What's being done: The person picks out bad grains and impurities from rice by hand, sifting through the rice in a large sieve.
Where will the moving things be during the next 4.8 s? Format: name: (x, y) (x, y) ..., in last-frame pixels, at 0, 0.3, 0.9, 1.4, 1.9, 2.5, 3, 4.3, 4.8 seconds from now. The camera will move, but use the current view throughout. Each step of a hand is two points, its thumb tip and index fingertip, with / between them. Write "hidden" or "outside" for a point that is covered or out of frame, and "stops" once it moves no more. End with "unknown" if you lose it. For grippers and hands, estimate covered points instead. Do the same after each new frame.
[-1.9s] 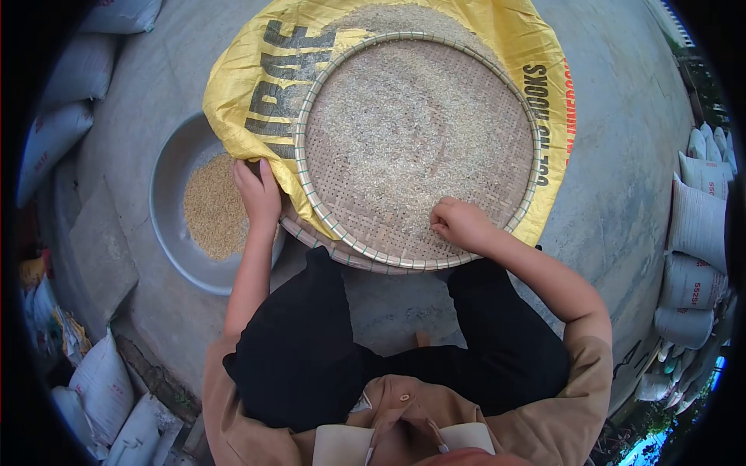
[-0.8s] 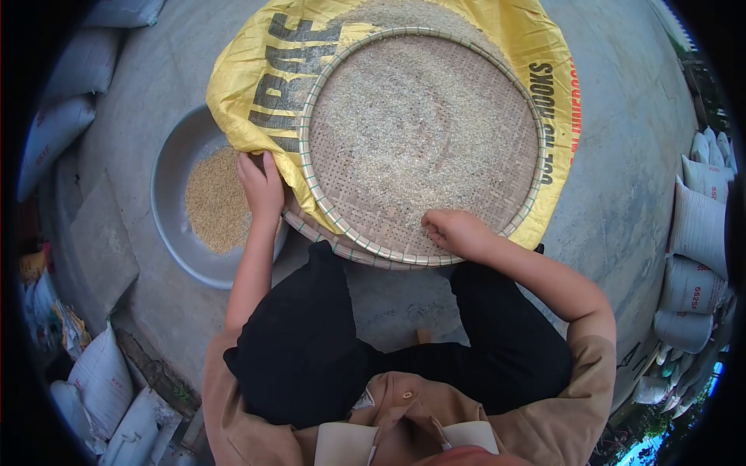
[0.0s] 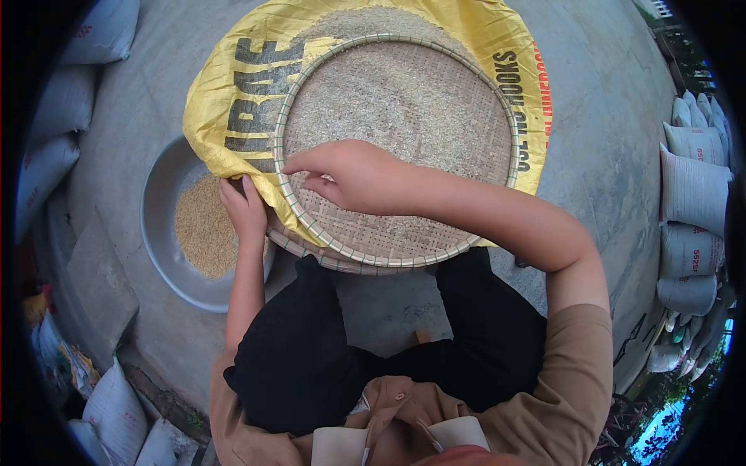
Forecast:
right hand: (311, 192)/(292, 172) (437, 225)/(436, 217) (447, 216)/(452, 212) (444, 219)/(447, 215) (406, 205)/(408, 203) (461, 191)/(458, 186) (462, 200)/(463, 194) stops

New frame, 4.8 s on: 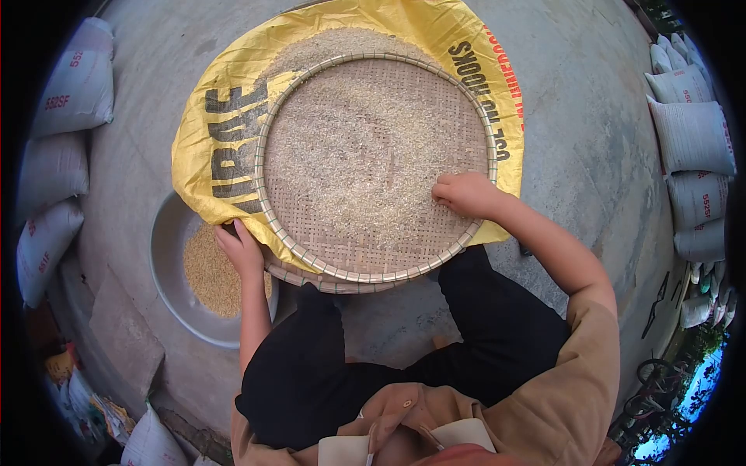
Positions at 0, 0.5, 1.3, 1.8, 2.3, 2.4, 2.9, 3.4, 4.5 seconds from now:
right hand: (442, 202)/(440, 197) (444, 185)/(445, 182) (438, 192)/(440, 189) (438, 189)/(440, 184) (318, 191)/(311, 185) (378, 183)/(376, 177) (428, 211)/(428, 204) (431, 197)/(432, 190) (395, 219)/(386, 213)

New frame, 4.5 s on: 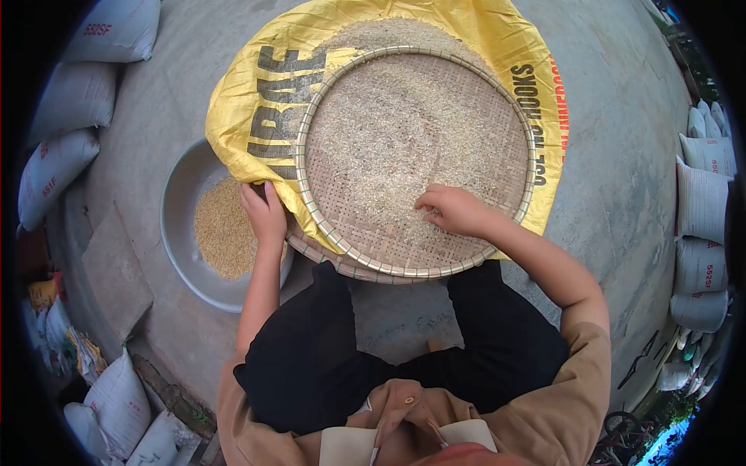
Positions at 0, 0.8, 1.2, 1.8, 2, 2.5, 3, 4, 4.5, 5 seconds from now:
left hand: (268, 183)/(247, 176) (268, 183)/(250, 177) (269, 183)/(248, 177) (269, 183)/(248, 178) (268, 183)/(248, 178) (214, 212)/(236, 190) (253, 189)/(228, 185) unknown
right hand: (430, 218)/(422, 209) (424, 214)/(422, 209) (423, 218)/(422, 214) (344, 201)/(330, 207) (396, 198)/(391, 192) (418, 214)/(420, 211) (422, 216)/(425, 209) (335, 197)/(327, 191) (420, 206)/(417, 203) (417, 210)/(417, 206)

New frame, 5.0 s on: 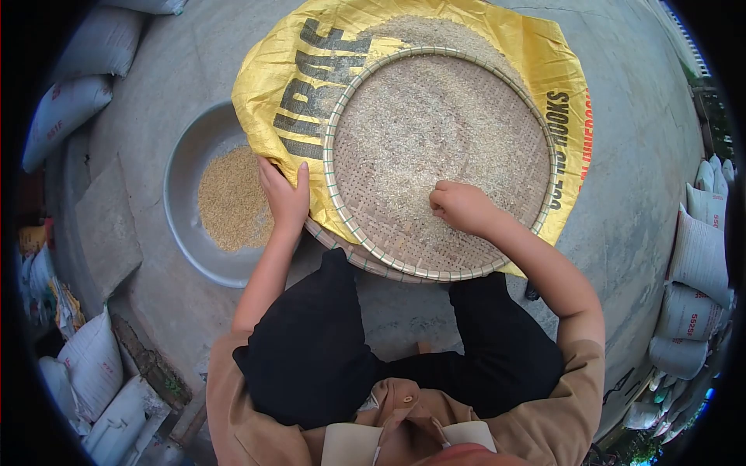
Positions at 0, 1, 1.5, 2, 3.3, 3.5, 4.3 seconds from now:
right hand: (438, 212)/(439, 208) (387, 200)/(380, 192) (442, 211)/(447, 204) (441, 205)/(448, 203) (445, 243)/(440, 235) (446, 240)/(446, 235) (451, 227)/(447, 218)

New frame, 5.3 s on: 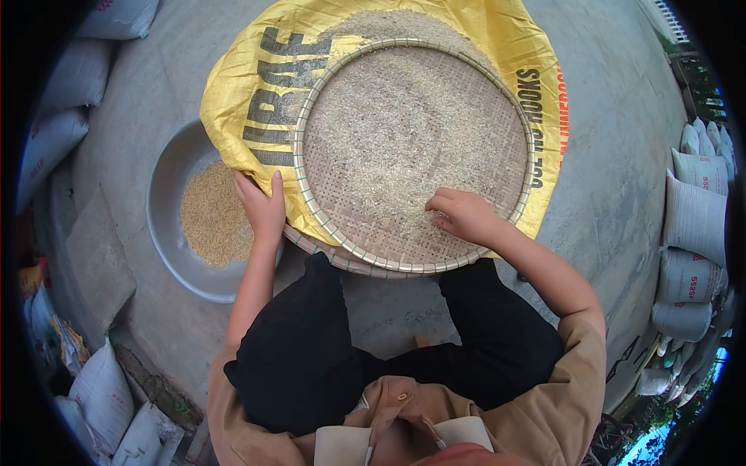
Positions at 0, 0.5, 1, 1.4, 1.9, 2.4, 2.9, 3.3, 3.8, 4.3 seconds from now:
right hand: (437, 217)/(435, 212) (427, 231)/(430, 227) (429, 228)/(432, 223) (426, 228)/(428, 225) (427, 221)/(428, 217) (323, 200)/(313, 190) (434, 238)/(431, 231) (429, 233)/(430, 229) (300, 229)/(295, 221) (442, 202)/(447, 194)

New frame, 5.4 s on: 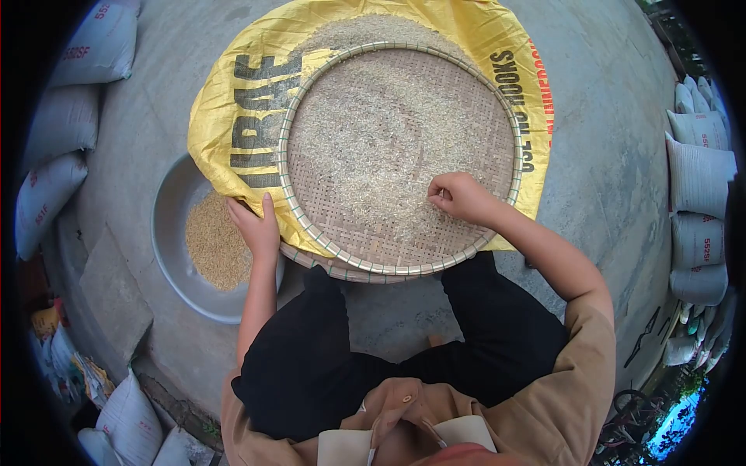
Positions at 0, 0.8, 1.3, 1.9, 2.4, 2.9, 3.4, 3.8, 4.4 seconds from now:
right hand: (434, 202)/(431, 193) (396, 168)/(396, 168) (430, 202)/(427, 197) (422, 198)/(423, 195) (421, 193)/(421, 190) (424, 191)/(423, 188) (287, 200)/(272, 188) (428, 213)/(422, 207) (415, 204)/(414, 202)

